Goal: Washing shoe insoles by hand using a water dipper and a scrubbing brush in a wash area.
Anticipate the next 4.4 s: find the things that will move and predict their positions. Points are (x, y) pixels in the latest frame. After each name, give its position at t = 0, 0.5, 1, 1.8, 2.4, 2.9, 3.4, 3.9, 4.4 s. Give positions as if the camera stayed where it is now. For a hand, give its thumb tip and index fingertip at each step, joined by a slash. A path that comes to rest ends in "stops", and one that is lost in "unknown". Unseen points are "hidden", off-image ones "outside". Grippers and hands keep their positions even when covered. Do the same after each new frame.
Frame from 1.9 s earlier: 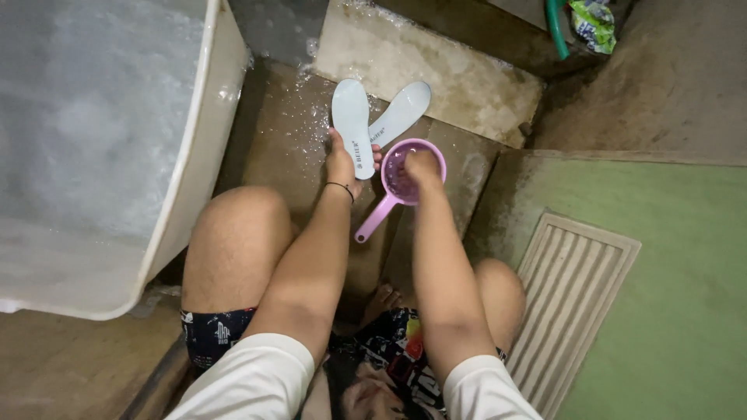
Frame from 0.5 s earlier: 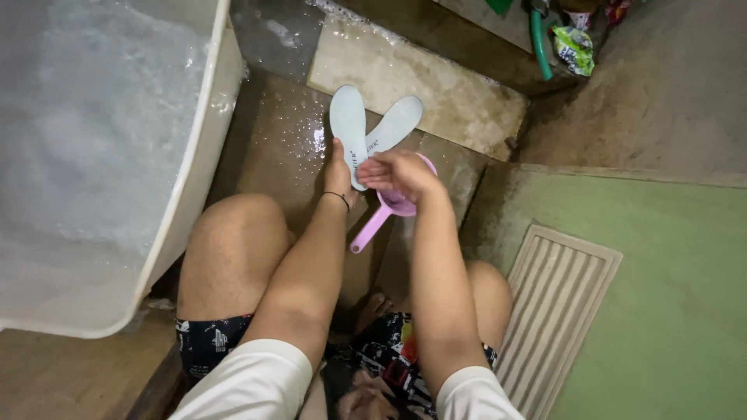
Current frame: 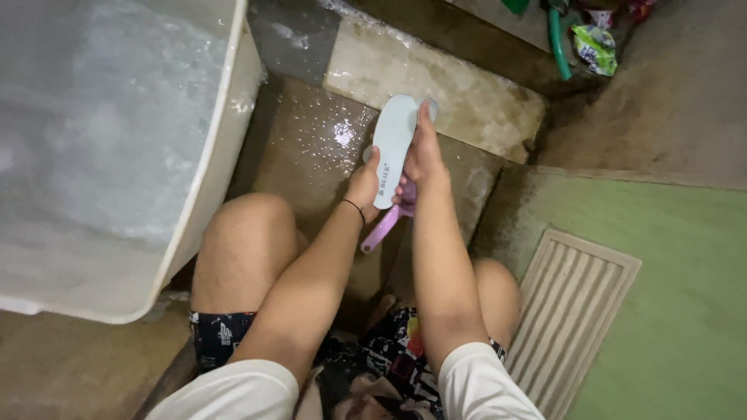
pale insole with blue underside: (392, 149) (345, 123) (335, 138) (324, 126) (315, 128) (319, 132) (311, 124) (343, 124) (367, 129)
left hand: (371, 148)/(394, 166) (317, 153)/(320, 126) (315, 118)/(300, 131) (319, 130)/(307, 126) (320, 131)/(307, 122) (319, 129)/(297, 137) (307, 115)/(300, 119) (318, 111)/(332, 145) (326, 154)/(328, 151)
right hand: (424, 103)/(392, 114) (386, 84)/(361, 80) (357, 109)/(352, 116) (320, 122)/(332, 142) (329, 121)/(314, 127) (324, 125)/(326, 147) (330, 116)/(322, 132) (416, 109)/(353, 74) (388, 88)/(372, 120)

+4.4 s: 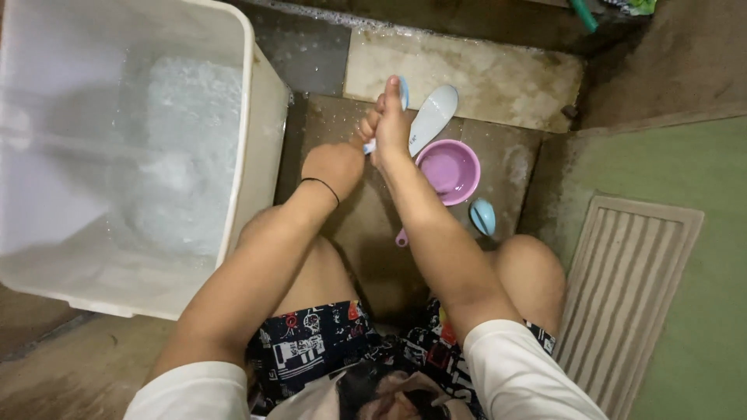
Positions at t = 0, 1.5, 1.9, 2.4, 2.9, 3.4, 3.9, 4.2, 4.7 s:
pale insole with blue underside: (384, 124) (366, 108) (370, 120) (367, 121) (381, 130) (385, 132) (392, 95) (398, 98) (387, 111)
left hand: (350, 156)/(353, 152) (366, 119)/(363, 123) (361, 128)/(360, 131) (369, 126)/(369, 132) (372, 133)/(373, 139) (389, 113)/(384, 121) (394, 130)/(384, 91) (400, 134)/(389, 98) (390, 135)/(385, 110)
right hand: (395, 79)/(385, 113) (403, 129)/(393, 139) (434, 156)/(434, 164) (423, 143)/(417, 149) (430, 120)/(426, 125) (382, 149)/(385, 153) (440, 165)/(439, 177) (430, 137)/(416, 148) (441, 161)/(435, 170)

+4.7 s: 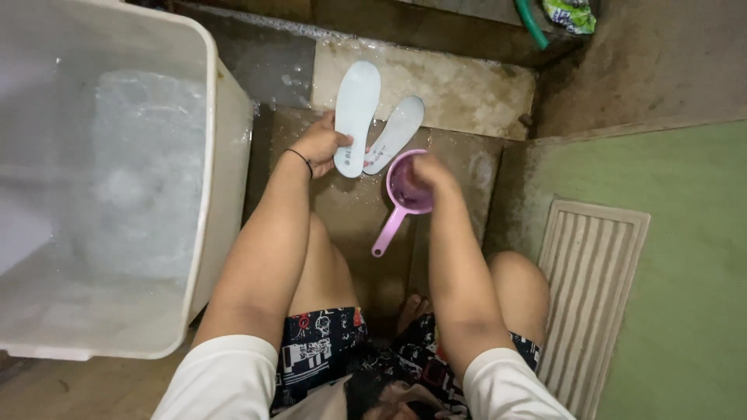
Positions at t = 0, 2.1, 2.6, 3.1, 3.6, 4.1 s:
pale insole with blue underside: (355, 118) (558, 394) outside outside hidden hidden
right hand: (408, 166)/(403, 175) outside outside outside (541, 281)/(526, 269) (441, 225)/(434, 219)

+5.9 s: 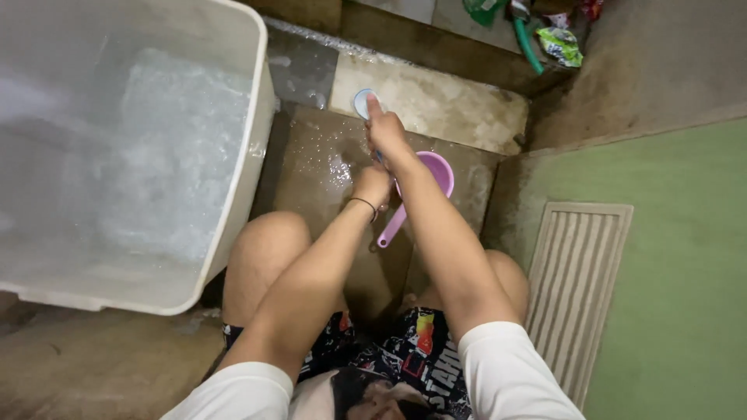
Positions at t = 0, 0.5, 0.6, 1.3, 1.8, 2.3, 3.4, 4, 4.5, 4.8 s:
pale insole with blue underside: (372, 132) (360, 130) (338, 132) (339, 124) (348, 126) (372, 128) (352, 145) (381, 131) (379, 143) (374, 144)
pink plastic water dipper: (425, 181) (425, 181) (425, 181) (415, 137) (412, 132) (460, 98) (381, 106) (399, 77) (115, 100) (200, 156)
left hand: (391, 173)/(395, 187) (358, 145)/(361, 147) (350, 147)/(346, 147) (349, 138)/(350, 143) (368, 136)/(353, 140) (389, 149)/(386, 153) (394, 156)/(388, 162) (389, 151)/(398, 160) (373, 156)/(369, 155) (360, 154)/(363, 154)
right hand: (370, 92)/(366, 127) (395, 119)/(395, 150) (397, 169)/(405, 193) (410, 182)/(411, 181) (413, 193)/(415, 181) (420, 162)/(429, 152) (385, 158)/(389, 144) (426, 156)/(423, 134) (195, 162)/(217, 154) (221, 178)/(229, 181)

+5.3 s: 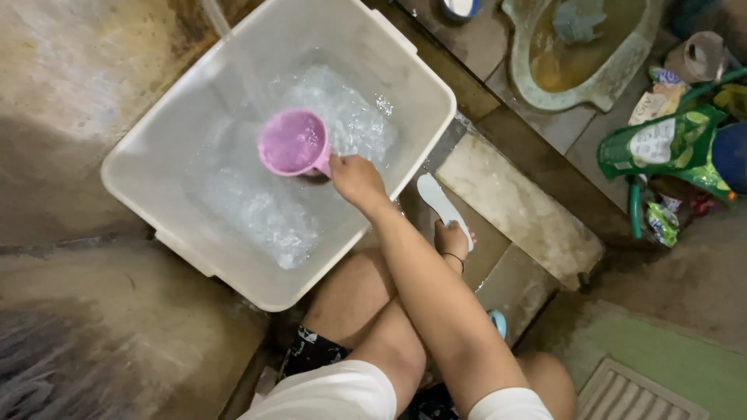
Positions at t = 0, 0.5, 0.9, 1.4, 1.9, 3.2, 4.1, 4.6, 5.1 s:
pale insole with blue underside: (445, 209) (450, 214) (453, 219) (473, 231) (476, 217) (465, 249) (470, 257) (475, 264) (477, 267)
pink plastic water dipper: (295, 145) (420, 116) (554, 212) (535, 265) (538, 266) (540, 261) (552, 259) (554, 256) (560, 258)
left hand: (445, 215)/(444, 213) (457, 219)/(458, 216) (458, 212)/(452, 218) (481, 245)/(478, 243) (466, 229)/(460, 233) (472, 221)/(477, 238) (477, 214)/(479, 237) (494, 230)/(492, 235) (480, 212)/(494, 235)
right hand: (330, 159)/(330, 181) (444, 188)/(443, 189) (562, 279)/(572, 273) (544, 307)/(548, 307) (545, 310)/(551, 309) (545, 310)/(556, 307) (553, 310)/(563, 310) (555, 308)/(565, 306) (561, 313)/(573, 310)

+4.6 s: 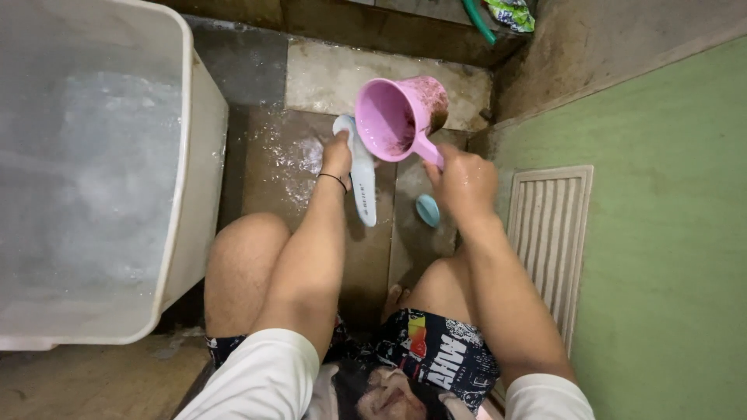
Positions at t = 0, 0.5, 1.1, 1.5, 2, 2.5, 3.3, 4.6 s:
pale insole with blue underside: (361, 170) (360, 172) (365, 175) (365, 182) (363, 176) (363, 165) (359, 147) (332, 99)
pink plastic water dipper: (399, 118) (401, 116) (393, 111) (392, 110) (387, 109) (391, 111) (394, 107) (387, 102)
left hand: (353, 128)/(361, 134) (325, 119)/(357, 133) (334, 111)/(360, 123) (343, 120)/(361, 137) (331, 118)/(349, 130) (352, 144)/(351, 135) (358, 135)/(349, 121) (349, 133)/(357, 140)

